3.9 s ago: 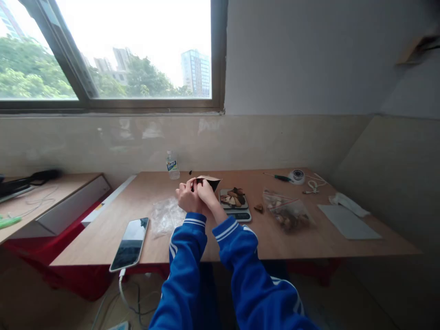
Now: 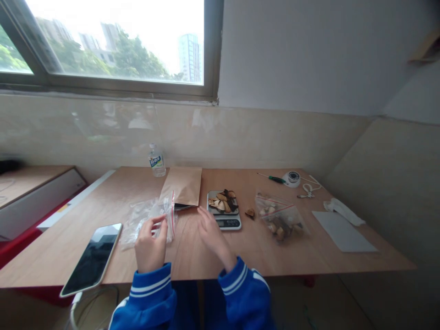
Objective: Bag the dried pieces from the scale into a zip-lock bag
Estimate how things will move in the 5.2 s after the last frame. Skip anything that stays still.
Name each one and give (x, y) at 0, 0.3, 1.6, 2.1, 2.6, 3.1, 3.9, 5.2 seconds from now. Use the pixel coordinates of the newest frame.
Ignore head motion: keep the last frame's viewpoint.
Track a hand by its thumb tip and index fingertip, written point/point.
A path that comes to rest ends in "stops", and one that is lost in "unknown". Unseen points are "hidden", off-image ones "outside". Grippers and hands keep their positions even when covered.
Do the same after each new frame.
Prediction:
clear zip-lock bag with red seal: (158, 219) (154, 225) (171, 229) (191, 226) (190, 227) (163, 227) (162, 226) (167, 223)
small brown dried peel piece: hidden hidden hidden hidden hidden hidden (233, 194) (244, 208)
left hand: (166, 221)/(165, 219) (158, 229)/(158, 226) (176, 232)/(176, 232) (181, 228)/(180, 233) (189, 233)/(190, 238) (160, 227)/(159, 241) (160, 226)/(159, 244) (162, 223)/(163, 240)
right hand: (201, 221)/(196, 208) (184, 214)/(181, 203) (181, 245)/(184, 246) (192, 233)/(195, 236) (189, 236)/(191, 245) (231, 201)/(228, 203) (239, 195)/(236, 196) (190, 246)/(184, 246)

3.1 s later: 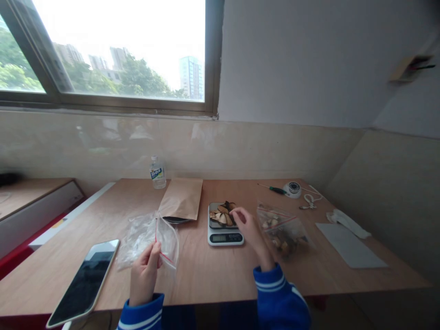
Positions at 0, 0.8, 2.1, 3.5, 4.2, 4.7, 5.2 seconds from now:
dark dried peel piece: hidden hidden hidden hidden (234, 218) (249, 247) (249, 249)
small brown dried peel piece: hidden (235, 206) (246, 221) stops
right hand: (233, 214)/(230, 216) (240, 207)/(238, 208) (192, 264)/(185, 264) (208, 215)/(205, 212) (240, 211)/(242, 209) (252, 239)/(253, 236) (253, 241)/(251, 238)

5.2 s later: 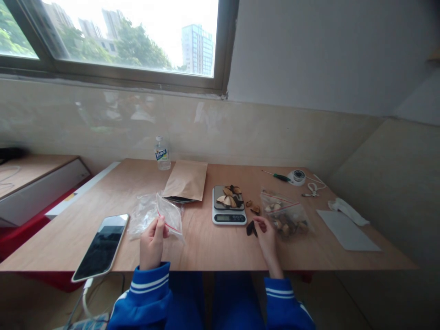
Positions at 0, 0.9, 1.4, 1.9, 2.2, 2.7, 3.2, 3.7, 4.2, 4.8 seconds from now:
clear zip-lock bag with red seal: (169, 218) (167, 221) (163, 220) (161, 219) (167, 219) (176, 212) (192, 215) (202, 228) (202, 223) (208, 227)
small brown dried peel piece: (250, 204) (248, 203) (232, 189) (227, 192) hidden hidden hidden hidden hidden hidden
left hand: (165, 218)/(165, 234) (162, 220)/(163, 236) (158, 220)/(160, 236) (155, 220)/(157, 235) (162, 219)/(164, 233) (174, 212)/(174, 228) (192, 214)/(189, 229) (184, 225)/(180, 244) (196, 223)/(194, 240) (200, 225)/(198, 242)
right hand: (255, 222)/(253, 219) (251, 205)/(246, 201) (240, 190)/(235, 187) (233, 193)/(228, 192) (265, 221)/(258, 218) (261, 221)/(254, 220) (251, 219)/(247, 215) (237, 214)/(232, 209) (242, 203)/(244, 201) (225, 209)/(219, 202)

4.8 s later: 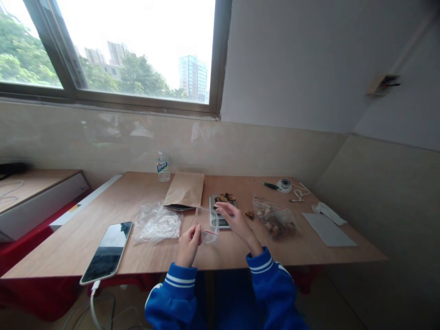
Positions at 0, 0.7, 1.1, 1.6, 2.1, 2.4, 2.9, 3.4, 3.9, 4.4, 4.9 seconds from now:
clear zip-lock bag with red seal: (208, 226) (197, 226) (202, 226) (197, 226) stops
bunch of dried peel pieces: (225, 200) (223, 201) (223, 201) (226, 200) (225, 200) (226, 200) (219, 200) (220, 197) (195, 225) stops
left hand: (201, 224)/(199, 240) (192, 225)/(192, 240) (198, 224)/(198, 238) (192, 226)/(192, 240) (197, 223)/(196, 238) (195, 225)/(194, 239) stops
right hand: (221, 209)/(217, 204) (224, 208)/(221, 204) (210, 222)/(202, 207) (231, 209)/(227, 205) (222, 206)/(219, 200) (227, 208)/(226, 205) (217, 201)/(217, 196) (217, 197)/(216, 191) (216, 199)/(216, 194) (224, 202)/(226, 200) (197, 207)/(196, 200)

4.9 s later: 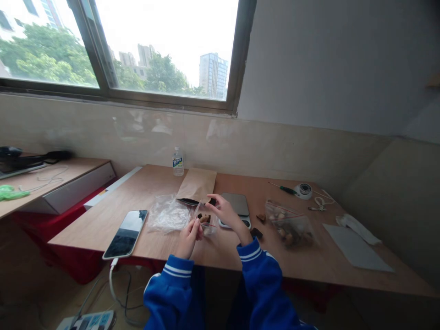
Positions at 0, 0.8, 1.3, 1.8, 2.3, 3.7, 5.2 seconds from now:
clear zip-lock bag with red seal: (206, 221) (226, 225) (229, 238) (225, 239) (222, 239) (221, 240) (225, 247)
bunch of dried peel pieces: (205, 221) (225, 227) (227, 247) (221, 246) (219, 245) (217, 244) (224, 255)
left hand: (202, 220)/(201, 232) (206, 217)/(210, 226) (205, 219)/(216, 214) (208, 218)/(210, 225) (208, 223)/(208, 222) (204, 227)/(204, 225) (223, 233)/(224, 230)
right hand: (207, 204)/(207, 197) (245, 218)/(241, 217) (241, 221)/(240, 220) (251, 221)/(248, 219) (247, 228)/(243, 226) (244, 230)/(239, 225) (229, 232)/(225, 235)

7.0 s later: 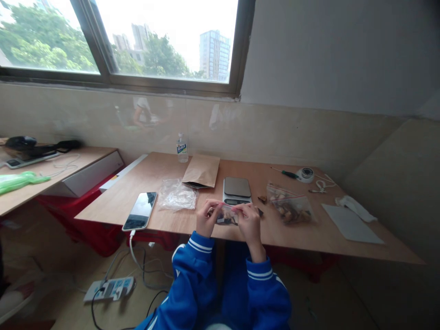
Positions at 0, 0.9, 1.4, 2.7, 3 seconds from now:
right hand: (237, 207)/(232, 210) (233, 209)/(230, 213) (231, 209)/(227, 213) (227, 208)/(225, 210) (231, 207)/(228, 211)

